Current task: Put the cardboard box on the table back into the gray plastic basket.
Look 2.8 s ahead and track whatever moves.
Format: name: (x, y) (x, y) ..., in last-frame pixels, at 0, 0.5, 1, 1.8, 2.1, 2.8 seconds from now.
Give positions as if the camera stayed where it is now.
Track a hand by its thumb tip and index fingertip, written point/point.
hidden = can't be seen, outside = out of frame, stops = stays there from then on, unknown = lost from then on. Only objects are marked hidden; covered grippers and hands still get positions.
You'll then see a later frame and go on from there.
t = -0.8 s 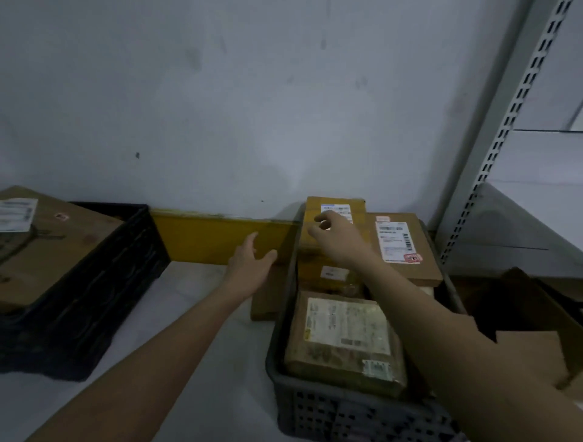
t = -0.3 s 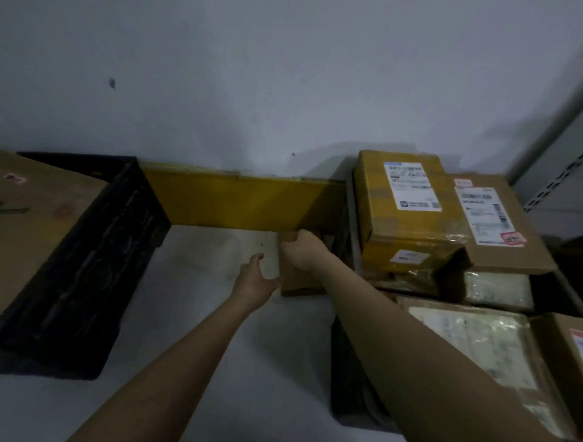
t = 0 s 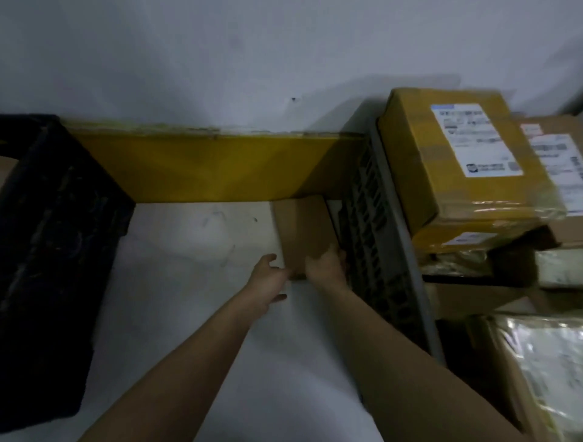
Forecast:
flat brown cardboard box: (304, 234) (295, 237) (289, 188) (373, 119) (436, 98) outside
left hand: (296, 269)/(274, 256) (275, 261)/(269, 253) (271, 243)/(261, 226) (339, 198)/(310, 149) (436, 223)/(389, 148) outside/(550, 279)
right hand: (309, 259)/(329, 247) (319, 271)/(320, 267) (253, 203)/(278, 204) (490, 159)/(456, 132) outside outside

